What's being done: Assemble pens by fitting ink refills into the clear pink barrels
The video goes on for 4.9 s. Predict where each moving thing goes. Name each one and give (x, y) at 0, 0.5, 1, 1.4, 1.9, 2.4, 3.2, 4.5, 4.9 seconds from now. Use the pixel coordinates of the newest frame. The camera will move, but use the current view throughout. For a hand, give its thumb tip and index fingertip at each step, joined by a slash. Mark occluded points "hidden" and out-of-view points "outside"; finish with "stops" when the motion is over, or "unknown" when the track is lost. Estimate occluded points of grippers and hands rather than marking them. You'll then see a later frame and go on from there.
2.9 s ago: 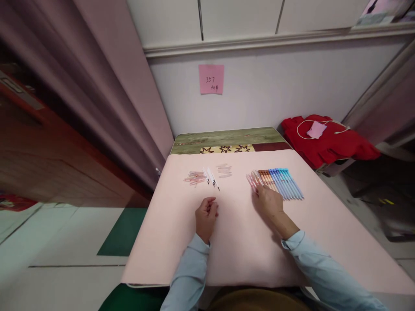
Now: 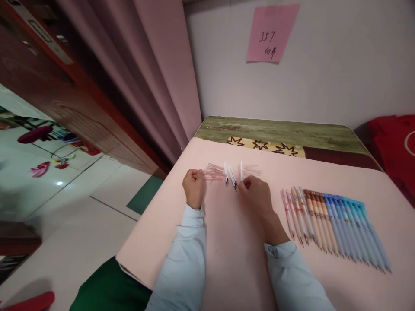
clear pink pen barrel: hidden (208, 178) (209, 178) (210, 179) (219, 178) (247, 167) (249, 167) (231, 172) (230, 174)
white ink refill: (241, 172) (238, 182) stops
left hand: (201, 170)/(201, 175) (197, 177)/(202, 173) (206, 182)/(209, 179) (209, 180)/(210, 180) (220, 181)/(220, 180) (210, 181)/(210, 180) (240, 178)/(240, 177) (234, 175)/(235, 173) (235, 176)/(237, 178)
right hand: (243, 184)/(242, 188) (241, 187)/(242, 192) (243, 185)/(243, 191) (243, 184)/(244, 190) (230, 184)/(227, 180) (249, 170)/(245, 173) (247, 170)/(244, 170) (239, 177)/(237, 174) (240, 178)/(233, 175)

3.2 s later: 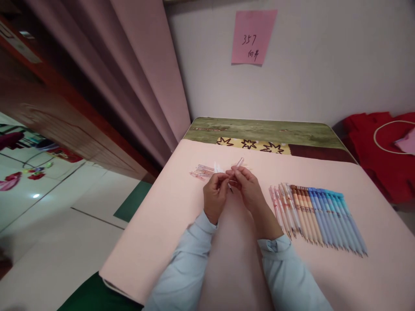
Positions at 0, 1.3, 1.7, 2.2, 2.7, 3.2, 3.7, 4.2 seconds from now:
clear pink pen barrel: (237, 167) (220, 173) (219, 175) (218, 175) (212, 172) (213, 174) (208, 172) (210, 173)
left hand: (229, 179)/(229, 177) (223, 176)/(224, 174) (224, 177)/(226, 178) (221, 176)/(224, 175) (212, 170)/(213, 173) (214, 171)/(216, 175) (212, 172)/(212, 168) (218, 174)/(216, 170)
right hand: (235, 170)/(232, 170) (228, 177)/(226, 175) (228, 178)/(222, 176) (231, 177)/(229, 177) (234, 175)/(234, 176) (228, 180)/(228, 181) (235, 176)/(235, 177) (235, 174)/(236, 175)

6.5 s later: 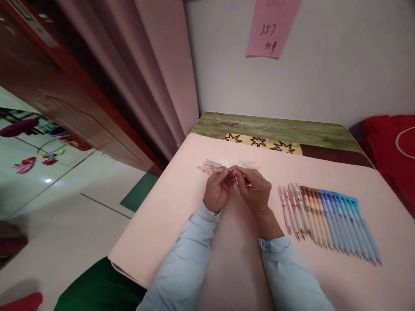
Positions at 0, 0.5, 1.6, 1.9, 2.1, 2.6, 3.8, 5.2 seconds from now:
clear pink pen barrel: (222, 170) (208, 165) (212, 165) (211, 166) (211, 164) (207, 163) (209, 163) (213, 164)
white ink refill: (237, 179) (237, 179) (232, 173) (232, 171) (230, 167) (221, 167) stops
translucent pink pen tip section: hidden (247, 174) (247, 174) (247, 174) (247, 174) (249, 172) (239, 176) (238, 173)
left hand: (229, 169)/(229, 170) (199, 166)/(203, 163) (216, 165)/(221, 160) (215, 165)/(220, 160) (213, 164)/(219, 162) (207, 163)/(211, 159) (209, 164)/(213, 160) (215, 164)/(219, 162)
right hand: (239, 174)/(234, 169) (256, 174)/(256, 176) (242, 183)/(241, 184) (242, 182)/(241, 184) (241, 179)/(241, 184) (252, 172)/(252, 173) (236, 178)/(237, 178) (239, 175)/(239, 175)

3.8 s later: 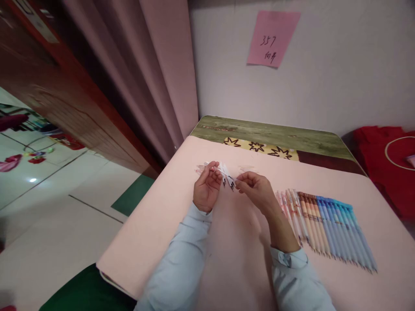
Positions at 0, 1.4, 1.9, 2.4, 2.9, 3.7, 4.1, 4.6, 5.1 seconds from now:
translucent pink pen tip section: (239, 181) (238, 177) (234, 175) (234, 174) (230, 175) (231, 175) (233, 176) stops
left hand: (208, 168)/(213, 163) (215, 168)/(219, 166) (225, 171)/(224, 166) (221, 169)/(221, 170) (219, 168)/(219, 169) (218, 167)/(220, 170) (221, 169)/(222, 171) stops
right hand: (235, 182)/(236, 183) (238, 179)/(238, 180) (235, 176)/(235, 174) (234, 177)/(239, 175) (232, 177)/(233, 180) (228, 180)/(235, 174) (232, 178)/(235, 178) (229, 181)/(235, 179) (228, 181)/(233, 180)

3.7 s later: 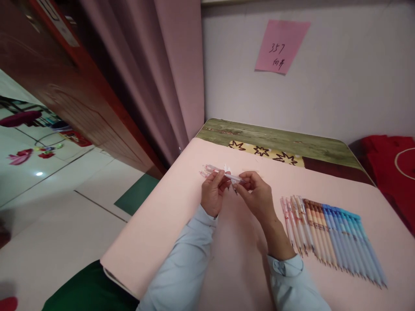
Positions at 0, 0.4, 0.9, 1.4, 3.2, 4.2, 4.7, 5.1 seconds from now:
clear pink pen barrel: (216, 170) (217, 171) (217, 171) (218, 170) (281, 199) (284, 209) stops
translucent pink pen tip section: (236, 178) (238, 179) (237, 180) (237, 182) (294, 232) (290, 237) stops
left hand: (224, 170)/(225, 173) (227, 171)/(227, 174) (227, 172)/(228, 175) (228, 172)/(229, 176) (306, 211)/(291, 190) (243, 179)/(238, 177) (196, 177)/(200, 170) (200, 181)/(205, 177)
right hand: (234, 183)/(240, 178) (237, 181)/(240, 181) (234, 184)/(239, 183) (233, 184)/(238, 184) (230, 188)/(227, 190) (241, 184)/(238, 187) (241, 188)/(239, 189) (244, 186)/(242, 186)

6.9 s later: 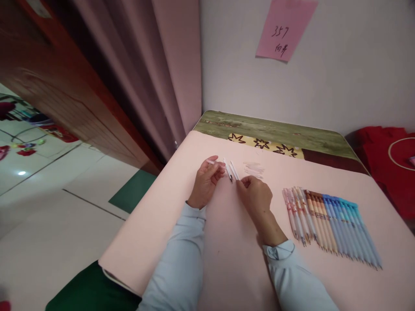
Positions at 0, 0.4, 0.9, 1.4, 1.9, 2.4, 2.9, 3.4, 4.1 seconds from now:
clear pink pen barrel: (215, 163) (208, 164) (204, 163) (205, 163) (207, 163) (216, 164) (216, 164) (197, 160) (200, 161)
white ink refill: (235, 172) (233, 172) (224, 173) (225, 172) (225, 171) (227, 172) (228, 173) (207, 163) (214, 165)
translucent pink pen tip section: hidden hidden hidden hidden hidden hidden (254, 175) (255, 172) (244, 171)
left hand: (219, 164)/(217, 159) (210, 160)/(212, 163) (206, 159)/(209, 163) (205, 158)/(209, 163) (210, 159)/(213, 164) (223, 164)/(225, 167) (223, 164)/(224, 168) (196, 158)/(199, 160) (208, 159)/(211, 162)
right hand: (241, 182)/(241, 186) (242, 178)/(242, 182) (240, 179)/(240, 182) (243, 178)/(242, 181) (241, 177)/(241, 180) (237, 180)/(238, 183) (235, 180)/(236, 181) (263, 172)/(264, 175) (248, 176)/(248, 172)

